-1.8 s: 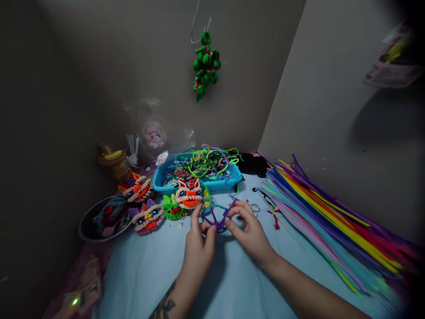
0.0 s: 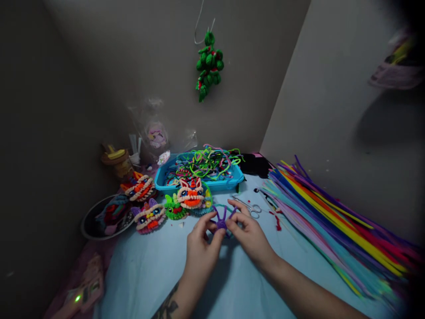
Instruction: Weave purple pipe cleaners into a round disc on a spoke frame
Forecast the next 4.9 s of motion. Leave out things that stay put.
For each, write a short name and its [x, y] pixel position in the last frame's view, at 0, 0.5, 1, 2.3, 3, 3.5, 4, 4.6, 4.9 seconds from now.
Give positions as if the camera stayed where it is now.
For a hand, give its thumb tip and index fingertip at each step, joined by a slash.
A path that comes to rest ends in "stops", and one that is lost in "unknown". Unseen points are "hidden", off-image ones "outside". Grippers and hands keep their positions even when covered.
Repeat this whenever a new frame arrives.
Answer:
left hand: [222, 229]/[216, 214] [215, 219]/[204, 210] [219, 224]/[207, 211] [220, 227]/[212, 214] [219, 225]/[209, 213] [220, 226]/[212, 215] [224, 229]/[217, 217] [221, 226]/[212, 215] [221, 226]/[212, 215]
right hand: [225, 220]/[230, 230] [233, 215]/[230, 214] [231, 220]/[229, 226] [228, 223]/[225, 225] [234, 211]/[229, 207] [236, 214]/[232, 216] [233, 217]/[232, 220] [223, 232]/[219, 219] [227, 225]/[229, 212]

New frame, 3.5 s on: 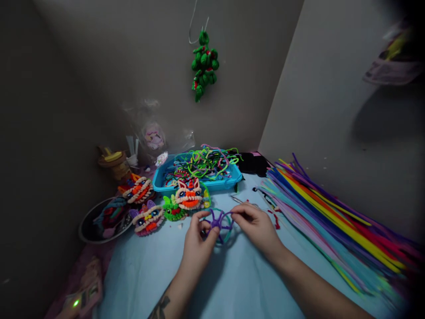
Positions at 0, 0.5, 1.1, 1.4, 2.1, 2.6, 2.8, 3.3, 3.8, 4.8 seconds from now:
left hand: [218, 226]/[210, 216] [223, 230]/[215, 217] [219, 227]/[210, 216] [219, 226]/[210, 216] [213, 222]/[206, 215] [219, 227]/[213, 221] [219, 227]/[214, 222] [220, 230]/[219, 226] [216, 222]/[208, 218] [220, 232]/[214, 217]
right hand: [234, 214]/[230, 216] [231, 217]/[231, 220] [221, 232]/[218, 220] [226, 225]/[227, 212] [236, 232]/[225, 232] [227, 223]/[226, 226] [227, 223]/[224, 226] [226, 228]/[226, 232] [228, 233]/[220, 230] [226, 223]/[228, 229]

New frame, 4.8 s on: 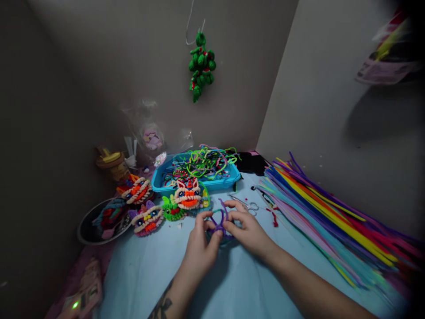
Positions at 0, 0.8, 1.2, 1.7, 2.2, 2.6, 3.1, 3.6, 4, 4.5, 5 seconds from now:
purple and teal pipe cleaner spoke frame: [218, 226] [218, 221] [216, 220] [217, 223] [215, 222] [218, 224] [217, 223] [216, 221] [219, 221] [211, 216] [218, 222]
left hand: [219, 230]/[213, 216] [218, 228]/[204, 211] [216, 226]/[203, 210] [219, 227]/[205, 213] [219, 226]/[204, 212] [221, 228]/[207, 213] [220, 228]/[205, 213] [218, 225]/[204, 212] [221, 225]/[207, 213] [212, 220]/[198, 211] [221, 226]/[208, 218]
right hand: [225, 222]/[227, 228] [223, 217]/[219, 222] [225, 216]/[223, 219] [235, 212]/[229, 210] [233, 217]/[227, 218] [233, 218]/[227, 219] [230, 218]/[228, 220] [227, 231]/[224, 226] [223, 223]/[227, 213] [225, 230]/[223, 232] [226, 222]/[228, 221]

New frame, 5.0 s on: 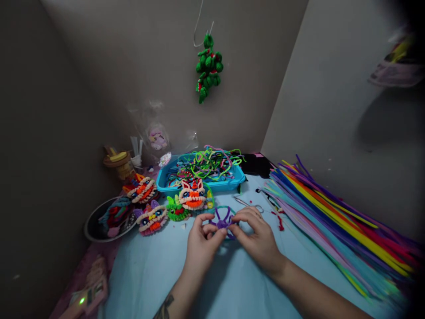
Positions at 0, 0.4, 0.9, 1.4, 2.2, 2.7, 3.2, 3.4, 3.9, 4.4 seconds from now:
left hand: [226, 228]/[213, 219] [226, 230]/[213, 219] [227, 231]/[212, 219] [220, 223]/[206, 217] [221, 223]/[209, 218] [227, 230]/[216, 222] [224, 229]/[212, 220] [225, 231]/[214, 222] [224, 234]/[216, 223] [220, 234]/[215, 221]

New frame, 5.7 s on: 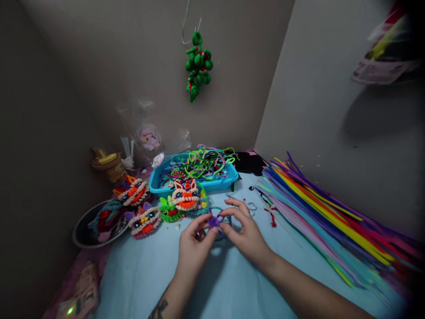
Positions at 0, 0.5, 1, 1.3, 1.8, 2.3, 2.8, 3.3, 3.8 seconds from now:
right hand: [223, 221]/[222, 216] [228, 214]/[224, 215] [227, 218]/[226, 222] [223, 226]/[223, 226] [223, 225]/[224, 219] [222, 236]/[214, 238] [222, 225]/[223, 228] [221, 223]/[221, 226] [222, 221]/[221, 220]

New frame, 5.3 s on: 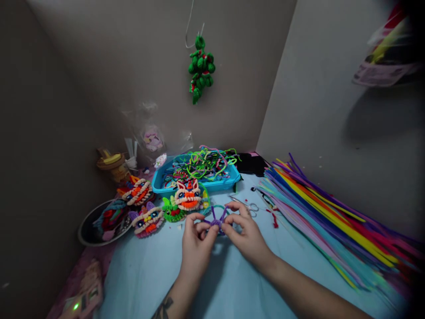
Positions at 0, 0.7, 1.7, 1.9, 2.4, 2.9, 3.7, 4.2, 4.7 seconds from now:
purple and teal pipe cleaner spoke frame: [216, 222] [218, 224] [224, 216] [219, 220] [219, 222] [210, 219] [215, 222] stops
left hand: [216, 225]/[203, 219] [217, 228]/[206, 221] [218, 227]/[209, 213] [222, 230]/[209, 212] [224, 228]/[207, 210] [213, 222]/[199, 208] [220, 226]/[207, 212] [217, 224]/[204, 212] [217, 223]/[204, 212]
right hand: [223, 224]/[225, 229] [227, 218]/[227, 218] [231, 209]/[231, 222] [226, 214]/[227, 226] [225, 217]/[226, 226] [231, 212]/[230, 211] [226, 219]/[224, 222] [227, 230]/[224, 227] [226, 227]/[225, 232]

